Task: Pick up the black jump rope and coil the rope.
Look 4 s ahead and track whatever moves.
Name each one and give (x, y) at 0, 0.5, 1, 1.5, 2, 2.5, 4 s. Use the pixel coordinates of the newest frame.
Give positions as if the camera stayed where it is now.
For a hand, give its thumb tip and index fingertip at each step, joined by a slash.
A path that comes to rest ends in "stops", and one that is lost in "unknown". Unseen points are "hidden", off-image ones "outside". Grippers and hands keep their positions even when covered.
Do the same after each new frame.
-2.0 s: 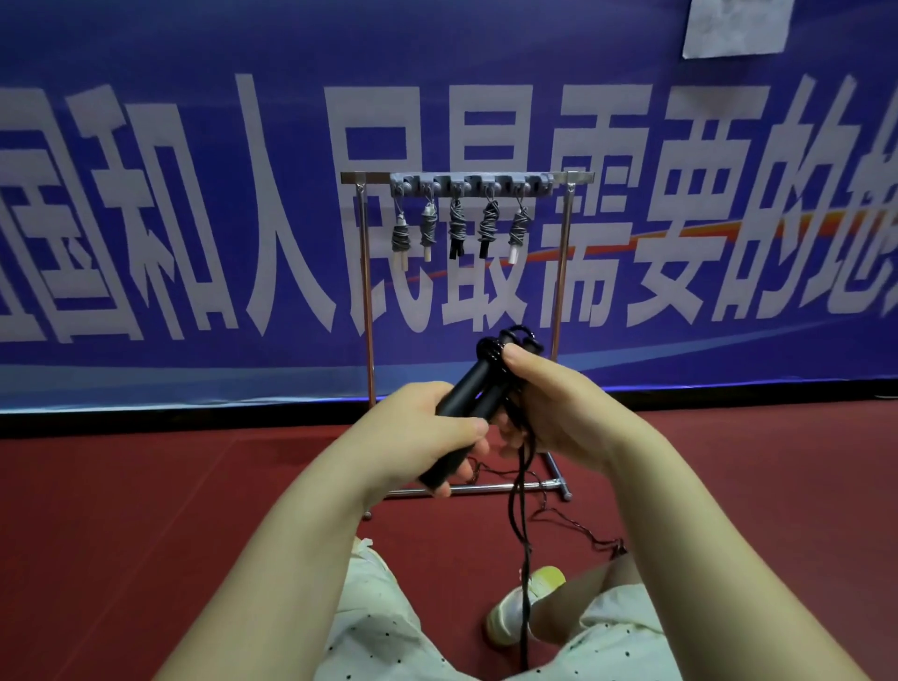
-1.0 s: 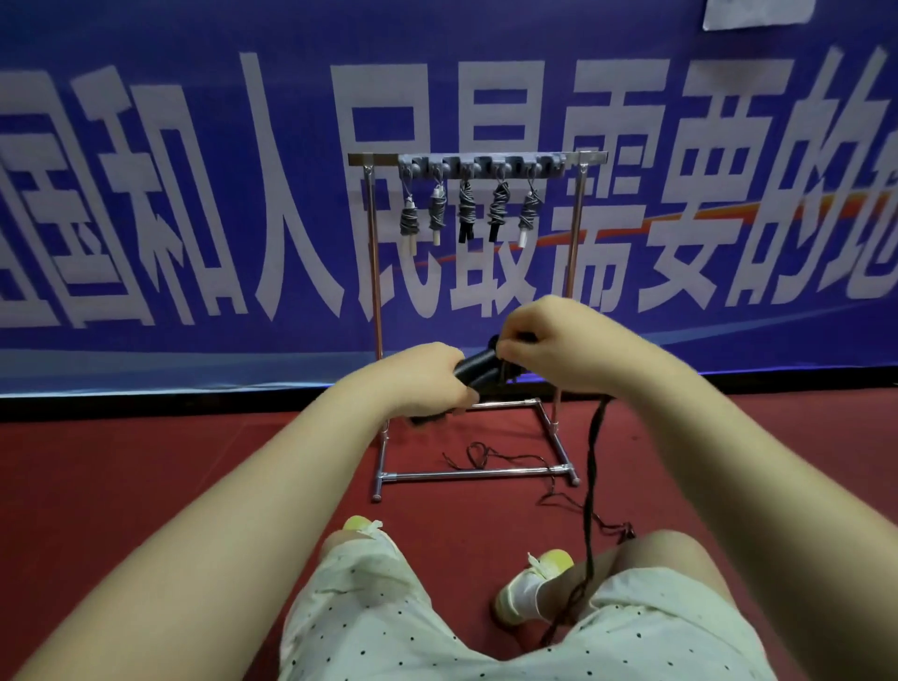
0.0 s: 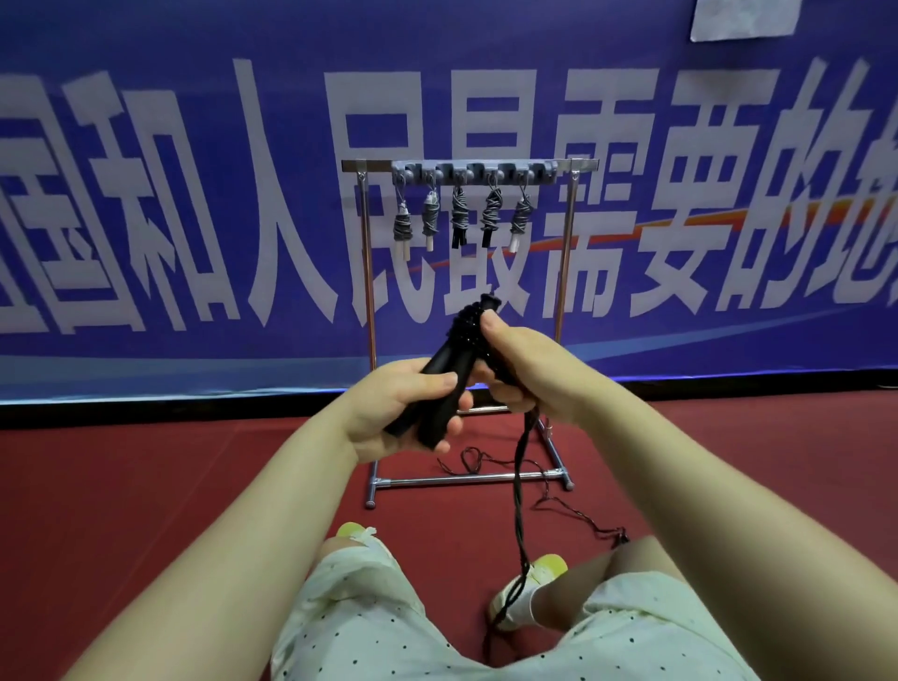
black jump rope: (455, 362) (453, 368) (479, 387) (502, 384) (466, 408) (441, 413) (490, 440)
left hand: (467, 385)/(482, 379) (452, 394)/(448, 392) (491, 426)/(464, 418) (462, 383)/(529, 450) (428, 401)/(473, 470) (412, 409)/(420, 454) (482, 460)/(511, 511)
right hand: (473, 310)/(489, 372) (480, 352)/(473, 394) (479, 354)/(477, 394) (509, 341)/(483, 370) (486, 370)/(494, 433) (458, 375)/(435, 426) (485, 372)/(461, 408)

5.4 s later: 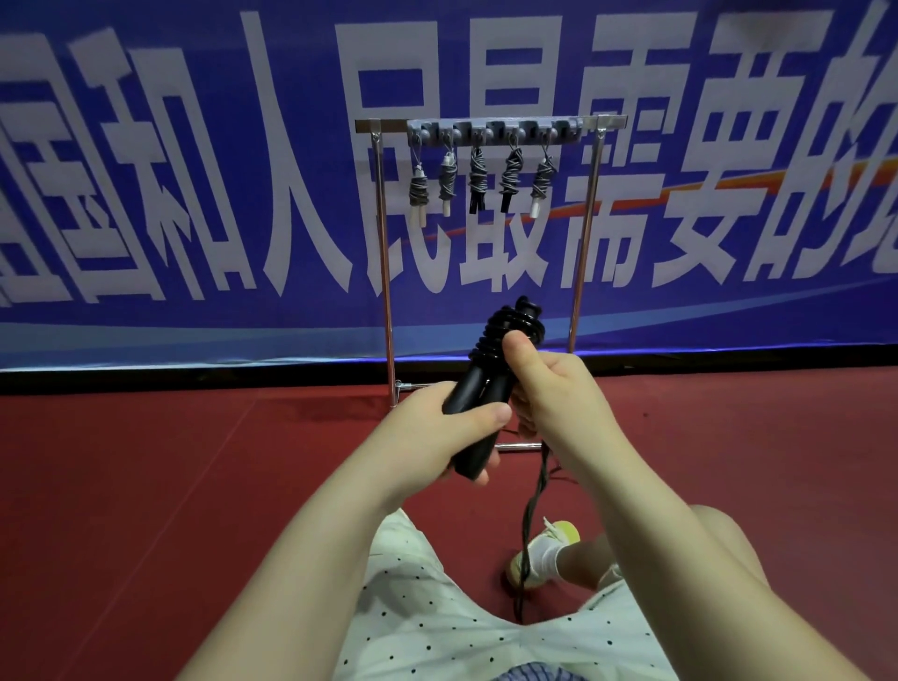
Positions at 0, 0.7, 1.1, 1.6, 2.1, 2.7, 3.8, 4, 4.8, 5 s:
black jump rope: (491, 375) (505, 378) (494, 380) (483, 377) (500, 389) (508, 386) (504, 391) (502, 394) (504, 405) (500, 404)
left hand: (505, 407)/(494, 422) (484, 368)/(544, 428) (472, 368)/(510, 427) (489, 404)/(487, 427) (519, 433)/(494, 415) (465, 378)/(527, 472) (481, 402)/(458, 434) (496, 416)/(469, 412) (482, 390)/(524, 476) (489, 392)/(517, 474)
right hand: (498, 327)/(506, 389) (507, 324)/(508, 386) (511, 332)/(533, 392) (501, 346)/(506, 425) (502, 354)/(502, 397) (521, 356)/(505, 401) (505, 367)/(502, 435) (500, 363)/(507, 425) (515, 369)/(515, 442) (515, 370)/(517, 440)

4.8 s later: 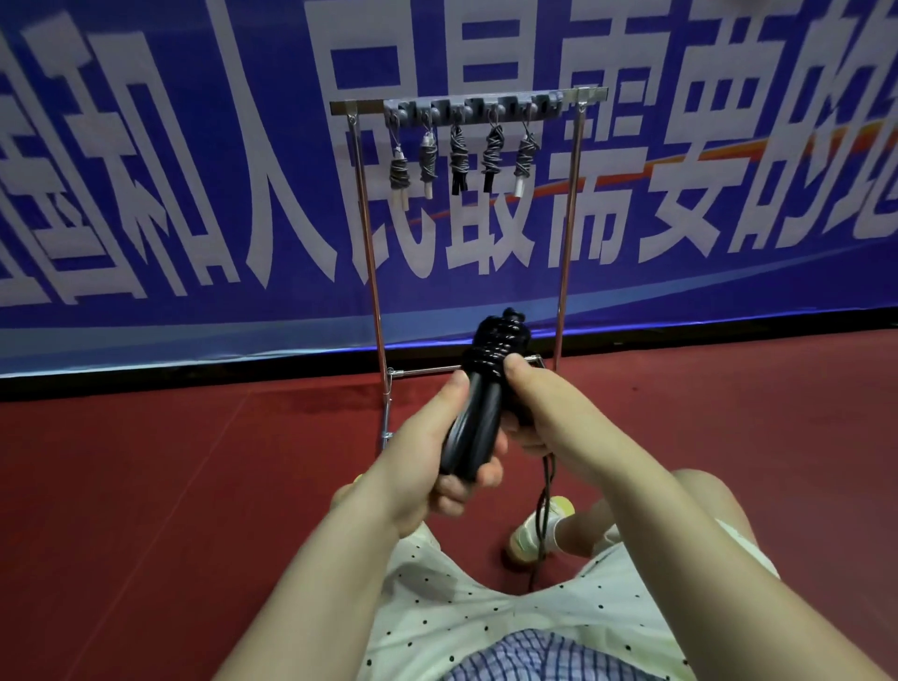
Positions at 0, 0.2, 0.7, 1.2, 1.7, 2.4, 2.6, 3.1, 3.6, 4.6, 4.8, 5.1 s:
black jump rope: (487, 382) (484, 381) (497, 378) (524, 348) (502, 360) (517, 379) (528, 378) (485, 350) (481, 344) (496, 354) (504, 355) (513, 348)
left hand: (463, 367)/(510, 450) (472, 369)/(503, 449) (500, 403)/(462, 423) (466, 340)/(551, 441) (453, 354)/(510, 441) (538, 415)/(498, 433) (545, 444)/(535, 454) (504, 385)/(495, 419) (507, 404)/(466, 401) (469, 357)/(506, 418) (490, 365)/(482, 426) (512, 390)/(492, 374)
right hand: (498, 346)/(499, 418) (498, 346)/(502, 416) (503, 336)/(515, 423) (538, 324)/(506, 352) (513, 315)/(491, 364) (513, 345)/(505, 385) (530, 347)/(499, 371) (498, 328)/(484, 393) (490, 314)/(506, 373) (517, 325)/(518, 411) (507, 333)/(513, 401) (503, 346)/(511, 378)

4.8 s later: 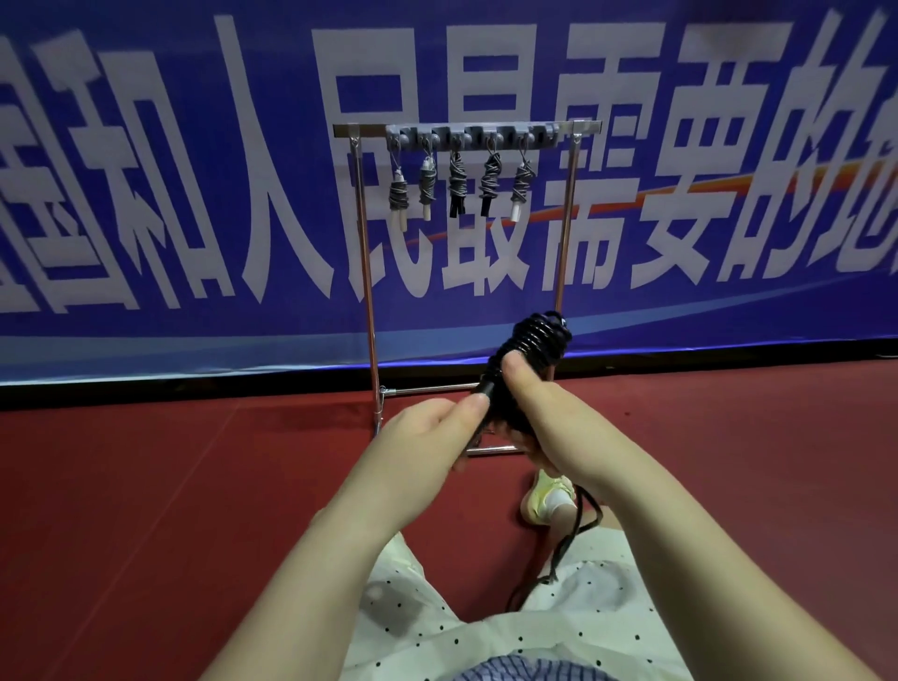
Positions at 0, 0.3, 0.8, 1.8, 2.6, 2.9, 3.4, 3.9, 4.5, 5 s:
black jump rope: (500, 376) (509, 370) (560, 344) (528, 342) (522, 357) (539, 368) (507, 393) (472, 398) (476, 395) (471, 381)
left hand: (486, 386)/(476, 448) (508, 412)/(487, 396) (532, 390)/(613, 500) (496, 327)/(545, 437) (536, 421)/(495, 401) (488, 368)/(581, 456) (453, 373)/(589, 465) (439, 370)/(502, 463) (467, 402)/(460, 428) (458, 383)/(450, 405)
right hand: (503, 354)/(508, 423) (500, 368)/(507, 400) (606, 360)/(534, 368) (537, 338)/(554, 394) (521, 352)/(523, 408) (572, 364)/(501, 399) (510, 363)/(525, 443) (486, 365)/(500, 442) (485, 367)/(446, 438) (483, 358)/(487, 438)

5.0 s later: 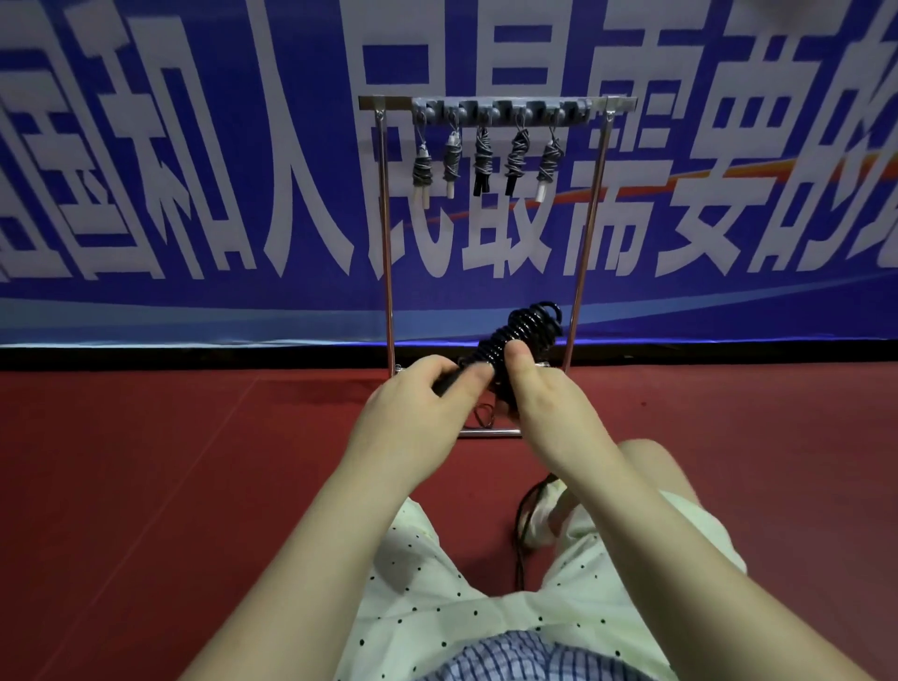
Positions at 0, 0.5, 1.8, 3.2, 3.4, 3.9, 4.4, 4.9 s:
black jump rope: (494, 358) (515, 339) (544, 326) (507, 357) (516, 366) (523, 367) (514, 384) (528, 388)
left hand: (481, 358)/(471, 381) (517, 355)/(481, 317) (516, 316)/(496, 363) (492, 339)/(520, 407) (504, 354)/(505, 404) (543, 381)/(511, 378) (543, 417)/(506, 425) (543, 382)/(561, 476)
right hand: (508, 335)/(507, 415) (524, 314)/(510, 376) (575, 287)/(503, 370) (512, 351)/(532, 406) (515, 332)/(526, 407) (536, 340)/(543, 388) (520, 340)/(540, 395) (539, 349)/(516, 392)

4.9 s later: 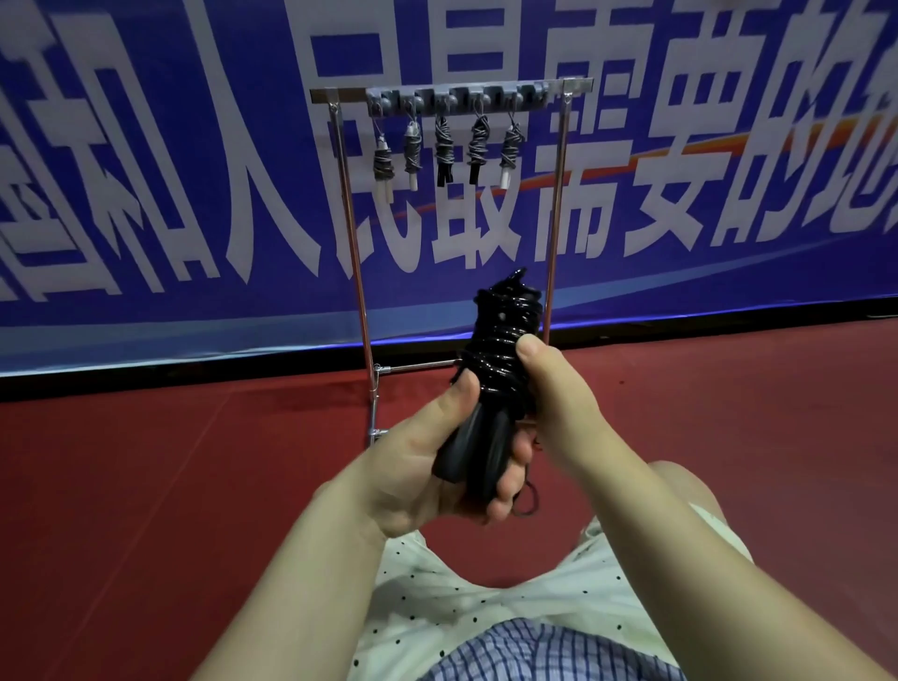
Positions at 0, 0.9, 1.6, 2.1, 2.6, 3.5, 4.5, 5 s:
black jump rope: (494, 379) (468, 389) (469, 396) (455, 414) (452, 392) (487, 426) (483, 427) (473, 394)
left hand: (504, 373)/(533, 467) (509, 412)/(451, 432) (452, 358)/(529, 429) (433, 377)/(489, 467) (453, 386)/(455, 429) (504, 418)/(488, 442) (477, 395)/(498, 463) (476, 402)/(470, 419)
right hand: (504, 338)/(483, 384) (491, 340)/(503, 434) (491, 362)/(492, 397) (475, 376)/(501, 415) (473, 381)/(497, 419) (493, 393)/(509, 413) (489, 369)/(502, 416) (490, 361)/(492, 406)

